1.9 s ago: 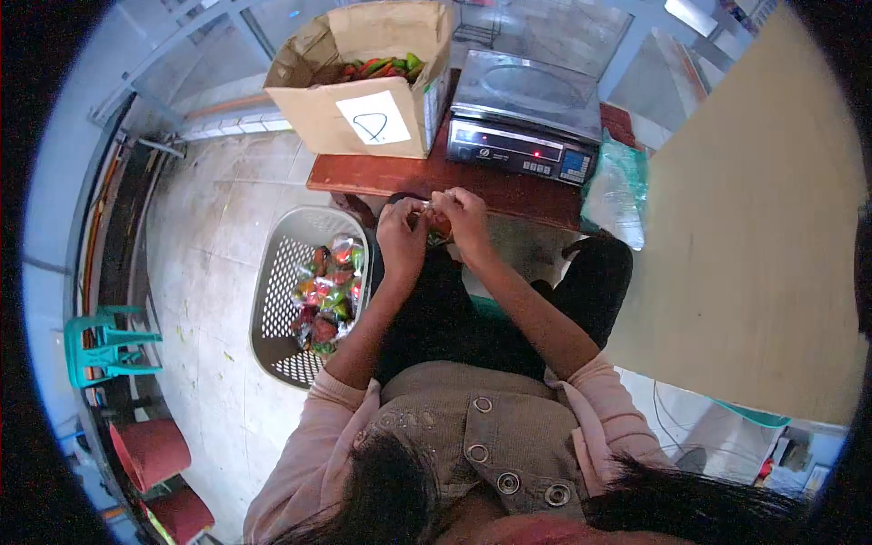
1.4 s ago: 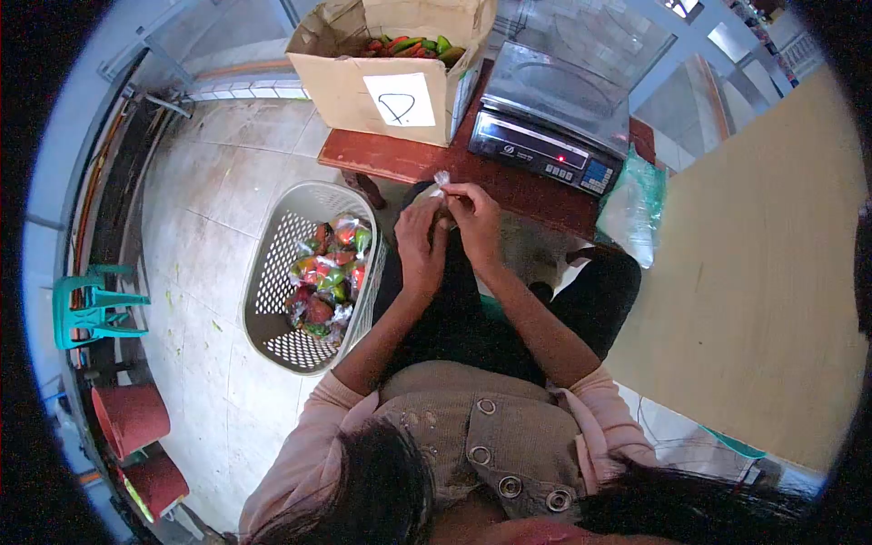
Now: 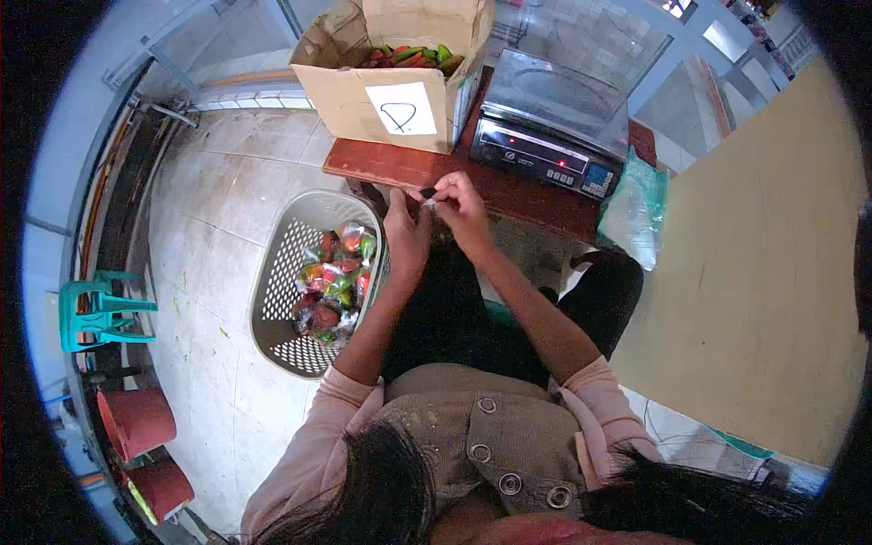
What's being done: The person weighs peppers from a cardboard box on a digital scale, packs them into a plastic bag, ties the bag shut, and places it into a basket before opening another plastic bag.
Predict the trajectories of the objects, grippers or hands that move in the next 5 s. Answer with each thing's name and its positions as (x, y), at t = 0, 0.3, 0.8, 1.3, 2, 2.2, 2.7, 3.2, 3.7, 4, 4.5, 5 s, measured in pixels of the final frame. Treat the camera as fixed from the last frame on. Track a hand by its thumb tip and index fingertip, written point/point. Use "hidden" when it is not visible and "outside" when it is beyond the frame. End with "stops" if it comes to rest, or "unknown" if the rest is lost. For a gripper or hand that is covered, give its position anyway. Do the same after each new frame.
clear bag of peppers: (437, 226) (448, 226) (447, 233) (473, 241) (531, 285) (543, 282) (571, 292) (583, 326) (565, 262) (552, 258) (374, 222) (341, 252)
left hand: (425, 205)/(415, 199) (429, 204)/(426, 200) (433, 205)/(430, 203) (465, 222)/(467, 208) (542, 256)/(546, 244) (554, 255)/(557, 246) (565, 271)/(575, 262) (579, 306)/(587, 295) (548, 225)/(555, 236) (561, 248)/(564, 246) (364, 220)/(371, 216) (332, 270)/(328, 267)
right hand: (437, 201)/(441, 192) (444, 203)/(446, 195) (444, 211)/(447, 202) (473, 210)/(476, 209) (556, 255)/(556, 237) (571, 263)/(574, 243) (587, 275)/(579, 278) (617, 309)/(608, 323) (581, 278)/(589, 247) (571, 252)/(570, 237) (598, 253)/(597, 240) (632, 286)/(639, 275)

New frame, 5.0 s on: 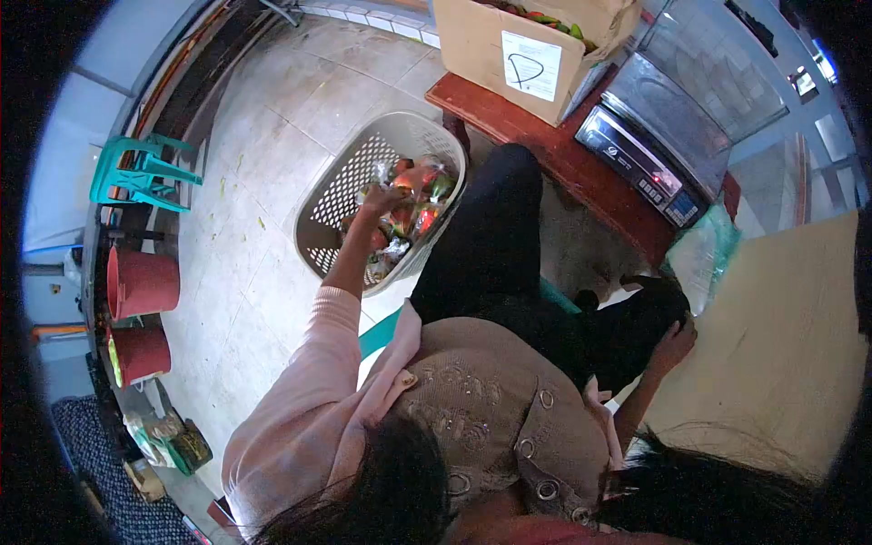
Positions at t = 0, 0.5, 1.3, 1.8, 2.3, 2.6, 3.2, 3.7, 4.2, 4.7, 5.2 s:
clear plastic bag: hidden hidden hidden hidden hidden hidden hidden (708, 245) (708, 238) (727, 295) (731, 274)
clear plastic bag: hidden hidden hidden hidden hidden hidden hidden hidden hidden (727, 290) (728, 272)
left hand: (398, 195)/(394, 191) (395, 200)/(387, 185) (529, 214)/(531, 172) (565, 270)/(567, 259) (568, 268)/(567, 259) (566, 267)/(564, 258) (562, 266)/(564, 256) (561, 266)/(564, 257) (557, 263)/(558, 254) (562, 266)/(564, 257) (576, 262)/(576, 254)
right hand: (678, 322)/(687, 315) (674, 295)/(683, 290) (632, 259)/(633, 258) (629, 265)/(629, 265) (700, 267)/(714, 266) (707, 264)/(715, 264) (686, 276)/(697, 268) (690, 262)/(708, 256) (699, 258)/(699, 262) (744, 269)/(738, 270) (768, 251)/(759, 245)

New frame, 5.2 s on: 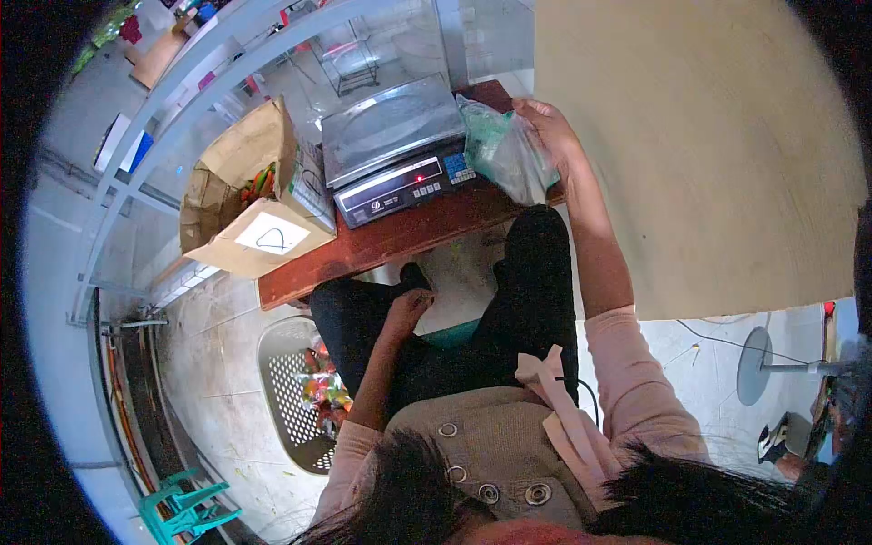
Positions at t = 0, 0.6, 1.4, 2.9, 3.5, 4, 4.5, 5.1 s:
clear plastic bag: (519, 161) (432, 254) (396, 264) (505, 298) (501, 318) (520, 266) (509, 258) (493, 254)
clear plastic bag: (515, 163) (434, 221) (391, 258) (457, 346) (460, 265) (521, 181) (504, 150) (509, 154)
left hand: (431, 302)/(430, 295) (405, 225)/(411, 216) (354, 261)/(378, 251) (468, 343)/(475, 324) (465, 262)/(464, 245) (505, 195)/(510, 176) (497, 174)/(497, 162) (526, 185)/(523, 181)
right hand: (517, 105)/(510, 112) (447, 134)/(432, 140) (426, 198)/(429, 208) (557, 194)/(557, 214) (484, 255)/(480, 244) (552, 187)/(557, 179) (510, 189)/(516, 184) (517, 165)/(510, 170)

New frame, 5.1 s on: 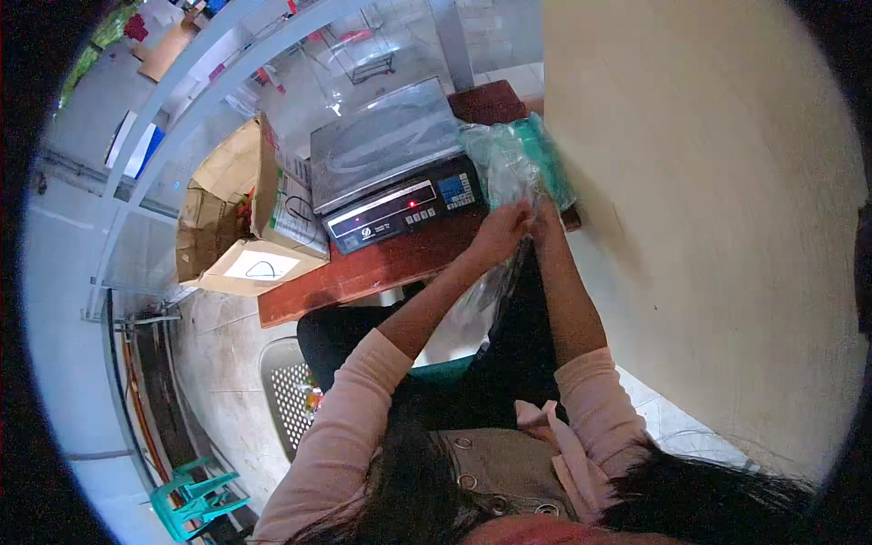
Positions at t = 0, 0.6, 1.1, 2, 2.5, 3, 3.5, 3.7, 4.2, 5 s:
clear plastic bag: (490, 289) (505, 257) (401, 317) (365, 329) (380, 352) (384, 355) (367, 356) (371, 347) (393, 358) (382, 372)
left hand: (528, 221)/(525, 215) (511, 224)/(507, 210) (383, 306)/(400, 297) (305, 319)/(330, 324) (336, 327)/(358, 337) (336, 328)/(356, 338) (323, 329)/(340, 339) (323, 325)/(339, 336) (347, 337)/(359, 347) (357, 352)/(353, 346)
right hand: (525, 183)/(517, 187) (522, 205)/(517, 202) (422, 262)/(414, 252) (445, 286)/(454, 277) (399, 300)/(398, 283) (398, 317)/(408, 322) (389, 330)/(395, 332) (401, 321)/(413, 330) (381, 314)/(389, 305) (373, 318)/(392, 321)

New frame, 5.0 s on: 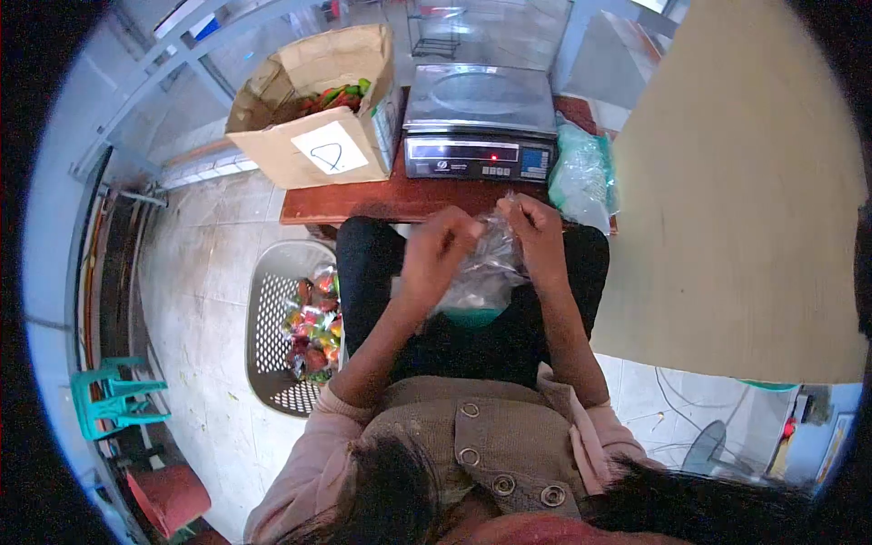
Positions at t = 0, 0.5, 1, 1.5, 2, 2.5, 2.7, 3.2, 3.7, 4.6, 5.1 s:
clear plastic bag: (484, 262) (475, 273) (486, 290) (478, 265) (475, 266) (496, 265) (480, 258) (477, 248) (479, 264) (507, 245) (481, 238)
left hand: (476, 230)/(467, 227) (470, 231)/(468, 226) (497, 249)/(496, 242) (462, 231)/(457, 237) (465, 232)/(471, 238) (485, 258)/(476, 252) (455, 238)/(452, 237) (440, 221)/(456, 223) (461, 261)/(457, 248) (493, 254)/(494, 241) (449, 214)/(452, 209)
right hand: (503, 205)/(506, 220) (493, 221)/(504, 235) (501, 225)/(504, 235) (504, 229)/(507, 241) (487, 260)/(490, 252) (519, 228)/(516, 226) (508, 242)/(503, 236) (512, 240)/(500, 241) (499, 263)/(497, 256) (528, 235)/(538, 224) (517, 258)/(513, 244)

